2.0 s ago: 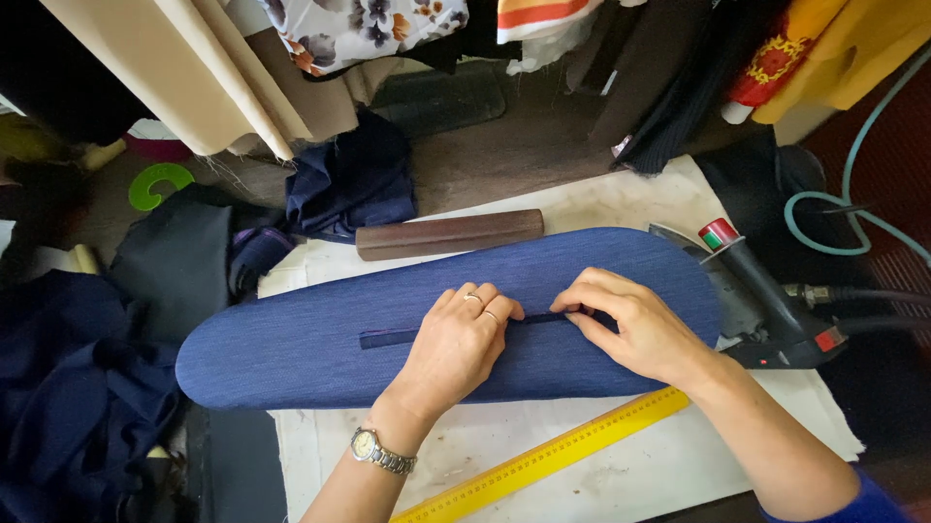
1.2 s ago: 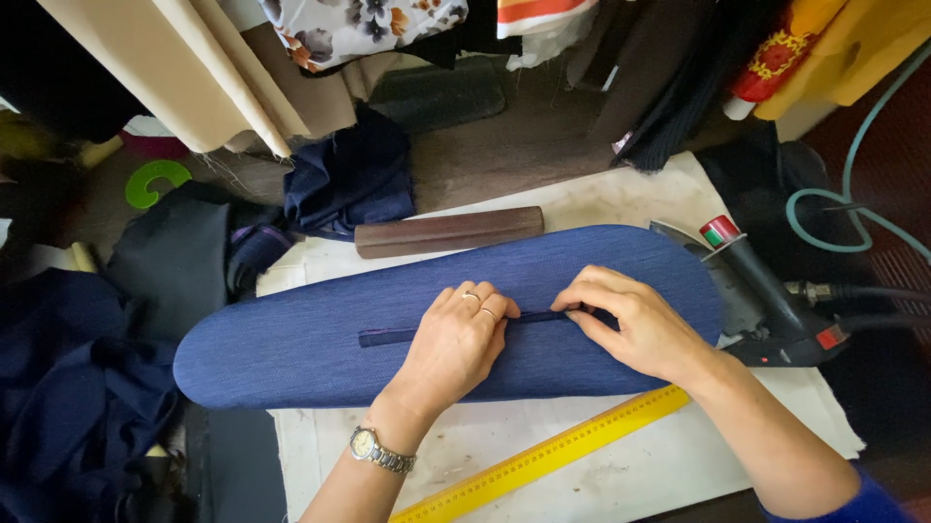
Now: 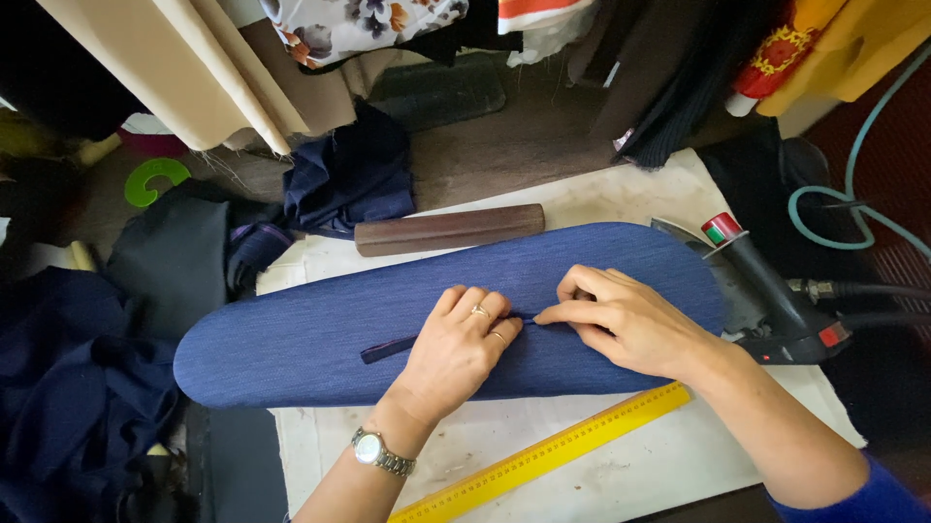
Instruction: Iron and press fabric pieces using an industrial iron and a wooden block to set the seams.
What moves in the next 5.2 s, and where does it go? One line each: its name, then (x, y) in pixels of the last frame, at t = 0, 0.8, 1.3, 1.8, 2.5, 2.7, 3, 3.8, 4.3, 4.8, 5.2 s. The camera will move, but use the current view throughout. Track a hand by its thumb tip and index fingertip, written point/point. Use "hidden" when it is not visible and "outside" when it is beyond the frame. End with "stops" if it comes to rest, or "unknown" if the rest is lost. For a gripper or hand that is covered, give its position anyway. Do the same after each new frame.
narrow navy fabric strip: (518, 318) (521, 314) (523, 313) (528, 310) (508, 321) (508, 319) (509, 319) (507, 331) stops
left hand: (512, 326)/(512, 329) (515, 317)/(513, 314) (519, 319)/(516, 311) (523, 311)/(524, 309) (535, 320)/(532, 321) (528, 313)/(527, 318) (532, 311)/(533, 322) (532, 338)/(537, 336) (545, 341)/(537, 333) (545, 332)/(537, 323) (544, 332)/(534, 334)
right hand: (574, 318)/(547, 324) (568, 314)/(560, 318) (556, 320)/(547, 304) (548, 318)/(538, 305) (568, 311)/(549, 299) (575, 319)/(559, 282) (566, 319)/(549, 301) (570, 320)/(555, 317) (578, 330)/(560, 318) (570, 336)/(565, 295) (576, 329)/(564, 302)

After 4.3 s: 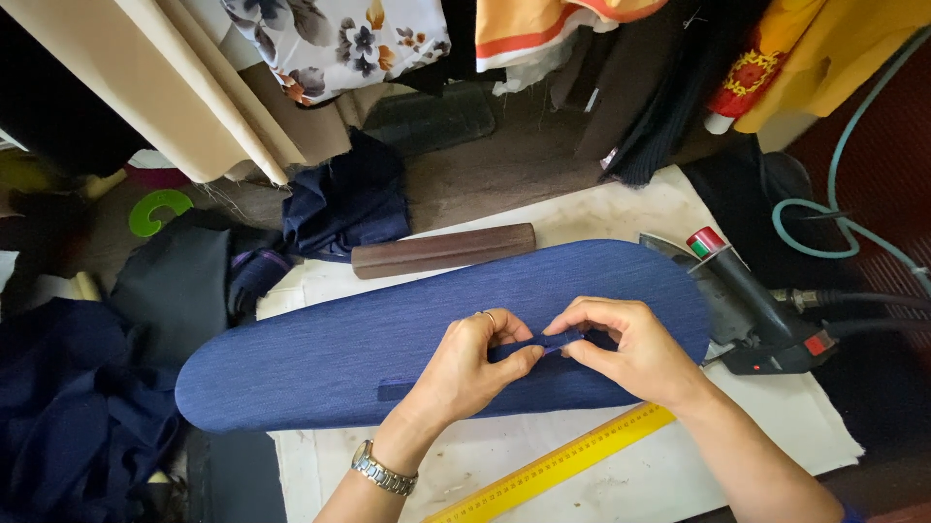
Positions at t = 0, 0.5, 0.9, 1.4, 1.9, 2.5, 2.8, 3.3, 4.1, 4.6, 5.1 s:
narrow navy fabric strip: (502, 350) (500, 351) (497, 353) (502, 358) (517, 354) (547, 329) (544, 339) (547, 338) (511, 342) (490, 330) (532, 332)
left hand: (533, 355)/(526, 348) (533, 347)/(525, 338) (532, 347)/(523, 349) (539, 345)/(545, 317) (556, 345)/(549, 331) (538, 334)/(541, 335) (534, 333)/(538, 338) (535, 336)/(535, 342) (540, 343)/(523, 346) (460, 334)/(457, 329) (523, 332)/(519, 329)
right hand: (565, 344)/(547, 333) (558, 350)/(552, 311) (563, 343)/(551, 317) (562, 339)/(567, 310) (563, 342)/(569, 319) (556, 344)/(554, 310) (558, 344)/(563, 333) (558, 345)/(555, 343) (556, 352)/(550, 340) (587, 340)/(585, 337) (588, 341)/(584, 339)

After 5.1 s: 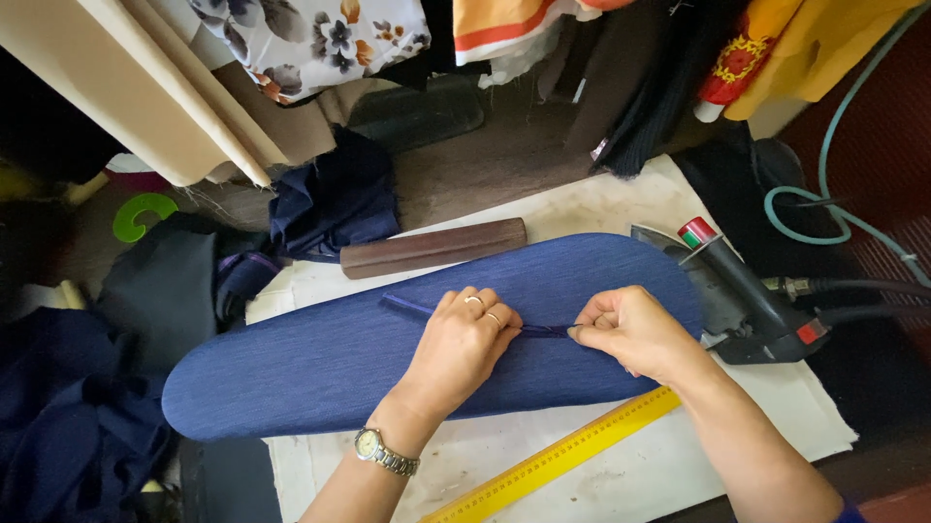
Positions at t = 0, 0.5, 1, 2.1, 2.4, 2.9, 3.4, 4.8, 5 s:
narrow navy fabric strip: (524, 331) (524, 334) (509, 333) (505, 339) (479, 340) (482, 337) stops
left hand: (514, 332)/(511, 330) (503, 337)/(509, 338) (503, 339)/(525, 340) (495, 380)/(498, 350) (511, 397)/(500, 345) (551, 413)/(550, 339) (552, 410)/(544, 339) (552, 398)/(559, 333) (552, 398)/(560, 331)
right hand: (581, 339)/(577, 337) (581, 339)/(579, 338) (579, 341)/(578, 340) (566, 335)/(584, 343) (566, 336)/(584, 344) (566, 336)/(590, 342) (570, 332)/(588, 343) (585, 331)/(589, 338) (600, 305)/(603, 317)

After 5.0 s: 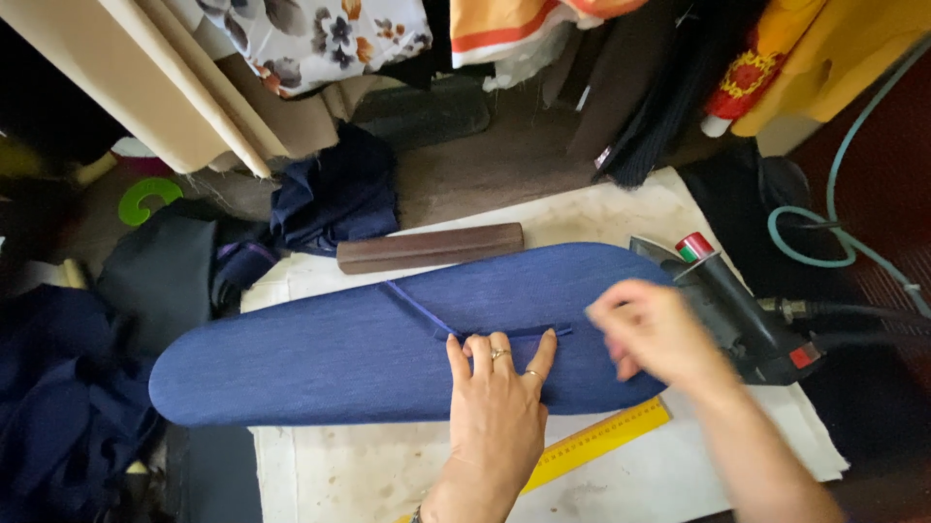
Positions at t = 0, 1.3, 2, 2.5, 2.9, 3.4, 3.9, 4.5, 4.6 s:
industrial steam iron with red knob: (730, 315) (758, 319) (678, 327) (613, 333) (610, 332) (613, 334) (597, 335) (588, 335) (587, 336)
left hand: (540, 401)/(551, 335) (543, 401)/(550, 333) (539, 395)/(543, 329) (469, 369)/(476, 352) (446, 329)/(445, 328) (465, 337)/(452, 341) (445, 334)/(450, 337) (465, 338)/(449, 341) (450, 341)/(444, 342)
right hand: (593, 311)/(596, 323) (781, 307)/(790, 281) (687, 337)/(701, 322) (615, 348)/(643, 317) (612, 348)/(647, 322) (612, 345)/(635, 321) (594, 343)/(627, 318) (583, 345)/(614, 319) (584, 344)/(611, 317)

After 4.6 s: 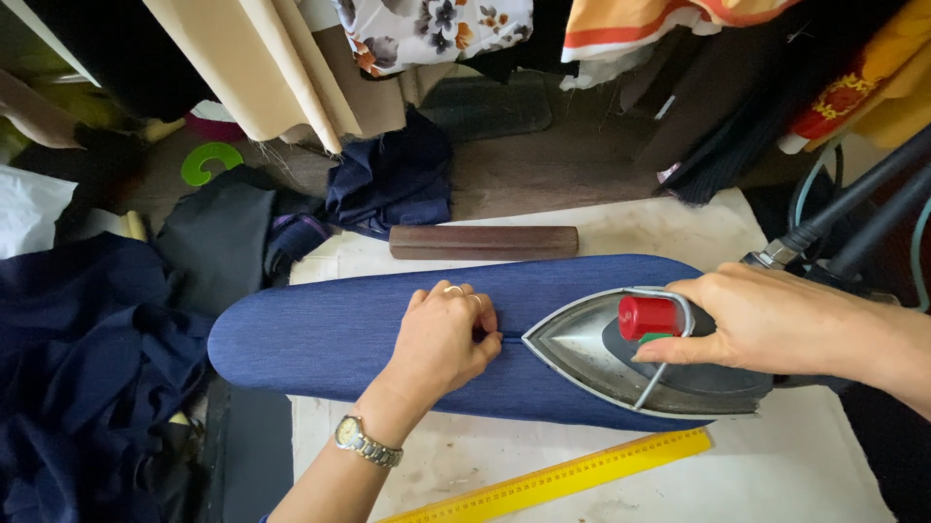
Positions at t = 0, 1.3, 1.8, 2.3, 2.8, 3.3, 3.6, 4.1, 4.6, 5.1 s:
narrow navy fabric strip: (511, 338) (443, 342) (440, 345) (462, 352) (461, 343) (461, 342) (462, 340) (436, 340) (419, 341) (402, 339)
industrial steam iron with red knob: (646, 349) (578, 341) (577, 343) (625, 343) (625, 341) (623, 342) (622, 342) (579, 336) (564, 336) (540, 339)
left hand: (493, 336)/(487, 335) (428, 337)/(436, 337) (422, 335)/(420, 336) (431, 358)/(418, 361) (427, 339)/(413, 342) (427, 331)/(416, 333) (425, 326)/(420, 324) (421, 372)/(427, 338) (408, 374)/(419, 333) (405, 370)/(411, 333)
right hand: (640, 357)/(667, 333) (560, 348)/(621, 331) (561, 349)/(613, 337) (619, 345)/(656, 332) (620, 343)/(654, 329) (620, 343)/(648, 329) (618, 344)/(649, 327) (562, 336)/(618, 325) (548, 339)/(597, 316) (515, 342)/(578, 321)

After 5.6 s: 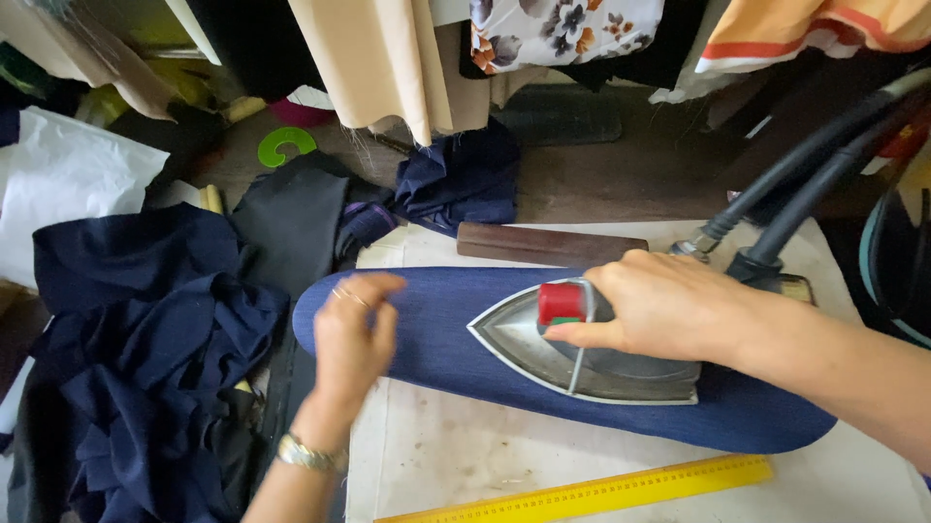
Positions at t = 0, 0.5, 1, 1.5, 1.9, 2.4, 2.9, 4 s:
industrial steam iron with red knob: (582, 338) (551, 336) (571, 341) (636, 358) (689, 376) (733, 385) (816, 406) outside
brown wooden block: (551, 245) (552, 247) (514, 197) (379, 305) (410, 316) (435, 325) (544, 329) (610, 330)
left hand: (384, 302)/(407, 287) (504, 252)/(520, 225) (479, 233)/(478, 200) (316, 342)/(327, 284) (348, 347)/(368, 289) (412, 349)/(441, 292) (511, 352)/(545, 297) (574, 355)/(601, 298)
right hand: (558, 332)/(600, 312) (516, 343)/(572, 313) (535, 351)/(597, 328) (603, 359)/(660, 338) (659, 369)/(731, 365) (706, 375)/(788, 379) (798, 392)/(854, 403) outside

